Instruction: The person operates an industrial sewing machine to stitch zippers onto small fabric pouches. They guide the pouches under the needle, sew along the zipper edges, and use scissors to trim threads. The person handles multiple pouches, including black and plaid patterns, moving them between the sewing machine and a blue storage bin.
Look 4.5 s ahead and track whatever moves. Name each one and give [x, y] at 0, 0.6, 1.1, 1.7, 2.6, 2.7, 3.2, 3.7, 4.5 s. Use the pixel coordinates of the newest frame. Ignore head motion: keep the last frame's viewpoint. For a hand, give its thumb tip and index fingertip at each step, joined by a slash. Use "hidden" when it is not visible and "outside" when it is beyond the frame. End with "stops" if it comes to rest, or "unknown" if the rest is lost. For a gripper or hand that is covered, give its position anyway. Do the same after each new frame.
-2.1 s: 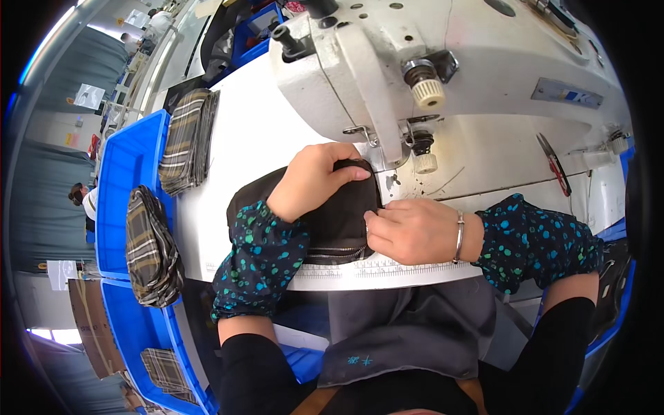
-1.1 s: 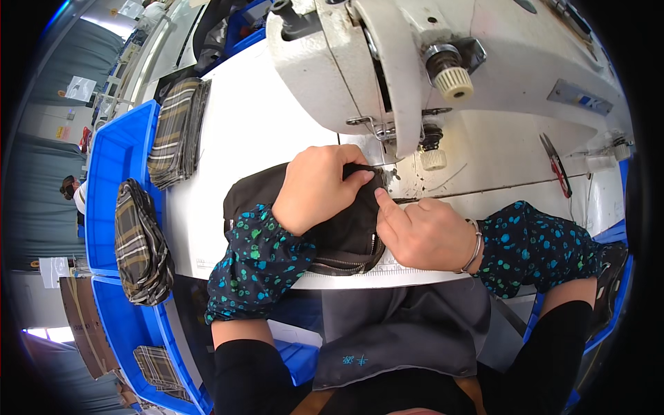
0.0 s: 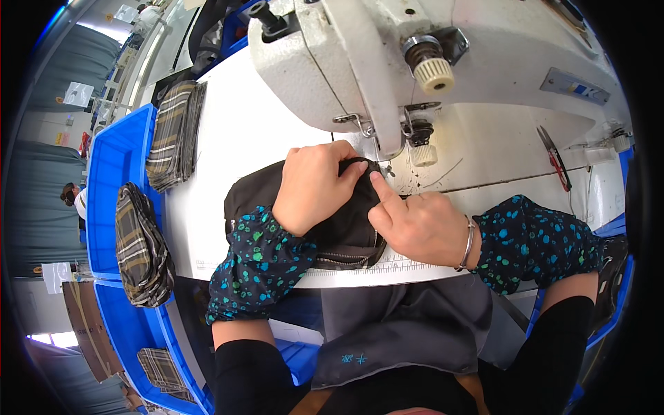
black zippered fabric pouch: [307, 215] [306, 207] [306, 184] [308, 180] [305, 180] [306, 181] [304, 179] [307, 185] [304, 169]
left hand: [360, 165]/[349, 163] [360, 161]/[356, 152] [367, 136]/[361, 122] [364, 228]/[375, 183] [339, 208]/[353, 166] [354, 213]/[368, 170] [354, 211]/[371, 179] [380, 205]/[380, 187] [367, 187]/[375, 168]
right hand: [387, 220]/[400, 219] [389, 209]/[399, 208] [393, 187]/[398, 183] [403, 213]/[406, 202] [393, 225]/[388, 206] [393, 226]/[388, 205] [394, 227]/[387, 206] [398, 239]/[398, 223] [394, 220]/[392, 200]

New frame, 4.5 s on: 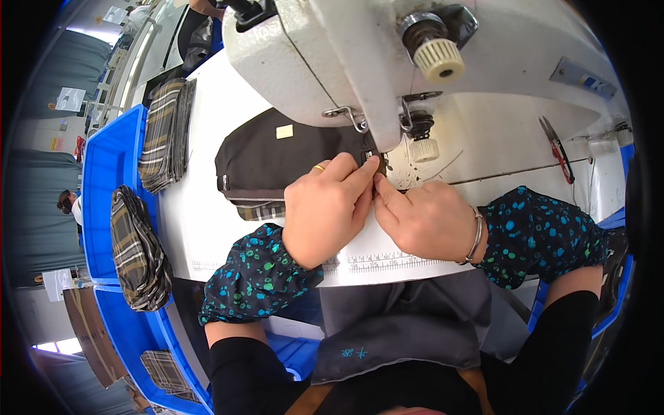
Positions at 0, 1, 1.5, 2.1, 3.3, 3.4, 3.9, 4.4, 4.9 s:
black zippered fabric pouch: [299, 164] [293, 155] [285, 155] [288, 155] [300, 194] [300, 195] [312, 209] [331, 228] [331, 229]
left hand: [364, 181]/[373, 161] [368, 161]/[372, 144] [360, 180]/[372, 159] [360, 175]/[373, 154] [361, 177]/[367, 149] [362, 178]/[369, 150] [347, 151]/[335, 151] [346, 177]/[357, 149] [365, 206]/[378, 178]
right hand: [394, 215]/[391, 194] [391, 194]/[387, 175] [392, 204]/[383, 184] [393, 200]/[383, 177] [392, 193]/[389, 181] [392, 193]/[391, 182] [391, 182]/[391, 174] [390, 200]/[395, 192] [414, 248]/[421, 237]

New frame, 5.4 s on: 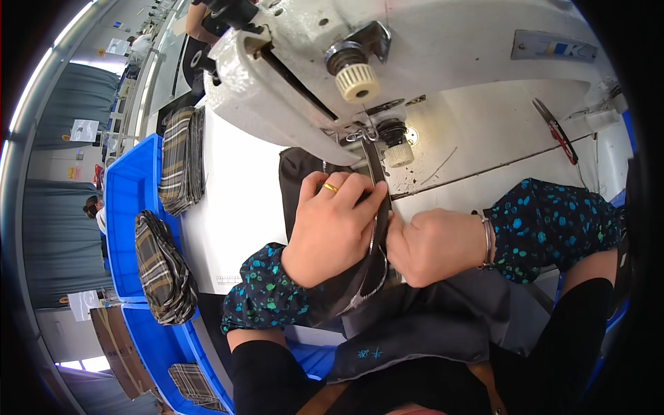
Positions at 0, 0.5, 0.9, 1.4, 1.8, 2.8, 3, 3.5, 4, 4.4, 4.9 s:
black zippered fabric pouch: [335, 228] [332, 212] [334, 209] [326, 185] [326, 182] [321, 176] [316, 170] [322, 173] [319, 172] [323, 181] [327, 179]
left hand: [370, 215]/[380, 188] [369, 200]/[376, 175] [371, 210]/[382, 190] [370, 177]/[373, 162] [356, 180]/[353, 152] [379, 225]/[398, 194] [360, 195]/[381, 170] [360, 208]/[372, 193] [358, 209]/[371, 190] [360, 223]/[376, 201] [370, 222]/[382, 205]
right hand: [408, 246]/[402, 228] [406, 244]/[405, 224] [410, 250]/[400, 226] [402, 218]/[396, 199] [397, 212]/[387, 196] [405, 218]/[404, 212] [404, 210]/[406, 205] [400, 206]/[410, 204] [402, 203]/[412, 203] [413, 222]/[401, 206] [408, 241]/[394, 213]

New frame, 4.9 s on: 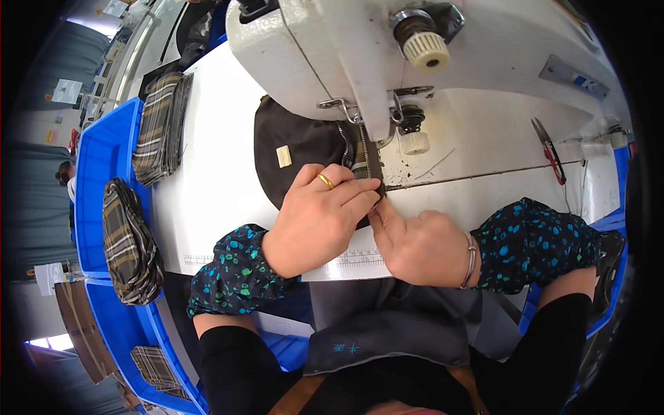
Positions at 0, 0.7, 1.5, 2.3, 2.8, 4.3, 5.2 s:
black zippered fabric pouch: [316, 162] [309, 139] [306, 132] [304, 132] [294, 141] [294, 167] [294, 169]
left hand: [356, 212]/[372, 195] [355, 175]/[366, 159] [346, 176]/[365, 153] [352, 177]/[362, 153] [360, 176]/[356, 148] [345, 166]/[349, 149] [360, 163]/[360, 145]
right hand: [393, 236]/[382, 205] [384, 208]/[373, 182] [385, 208]/[373, 187] [380, 199]/[372, 181] [383, 180]/[374, 164] [376, 203]/[377, 187] [385, 201]/[386, 188]

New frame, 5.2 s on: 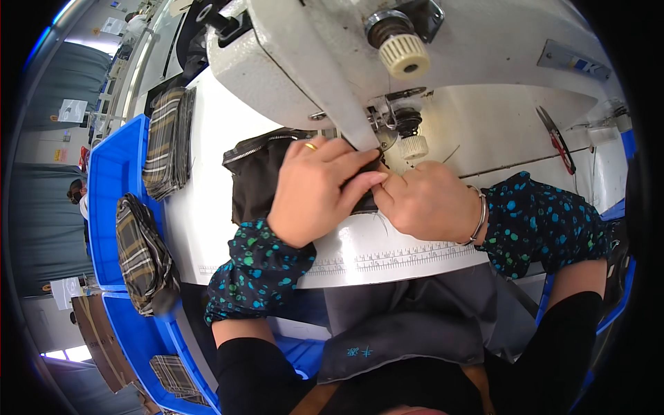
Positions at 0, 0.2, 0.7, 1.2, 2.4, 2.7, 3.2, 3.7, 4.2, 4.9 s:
black zippered fabric pouch: [301, 176] [308, 176] [300, 174] [299, 172] [301, 172] [301, 175] [300, 174] [294, 161] [296, 161] [298, 168]
left hand: [365, 166]/[364, 149] [297, 135]/[273, 133] [267, 127]/[251, 113] [322, 172]/[345, 140] [346, 190]/[365, 156] [358, 189]/[370, 161] [347, 192]/[376, 157] [353, 172]/[368, 145] [365, 168]/[362, 153] [366, 185]/[373, 170]
right hand: [393, 202]/[394, 190] [394, 202]/[398, 190] [393, 201]/[387, 182] [395, 202]/[391, 183] [395, 204]/[399, 194] [396, 211]/[395, 193] [399, 208]/[391, 189] [399, 188]/[386, 170] [397, 192]/[384, 173] [399, 220]/[389, 198]

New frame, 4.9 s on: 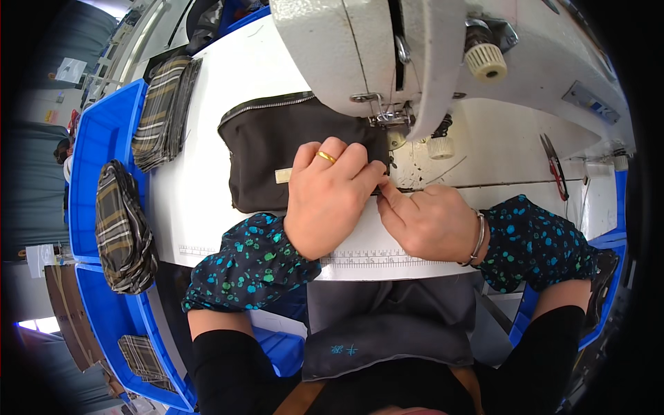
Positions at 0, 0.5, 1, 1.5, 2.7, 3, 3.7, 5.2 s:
black zippered fabric pouch: [303, 154] [302, 152] [303, 147] [299, 147] [294, 137] [295, 136] [287, 131] [327, 209]
left hand: [369, 181]/[380, 167] [372, 180]/[377, 168] [378, 164]/[381, 158] [356, 174]/[374, 161] [357, 164]/[377, 136] [358, 159]/[374, 136] [343, 156]/[367, 136] [358, 186]/[371, 157]
right hand: [397, 220]/[391, 197] [396, 219]/[389, 196] [398, 203]/[391, 181] [396, 208]/[388, 186] [396, 210]/[390, 189] [397, 210]/[391, 189] [395, 203]/[389, 184] [386, 245]/[387, 226]

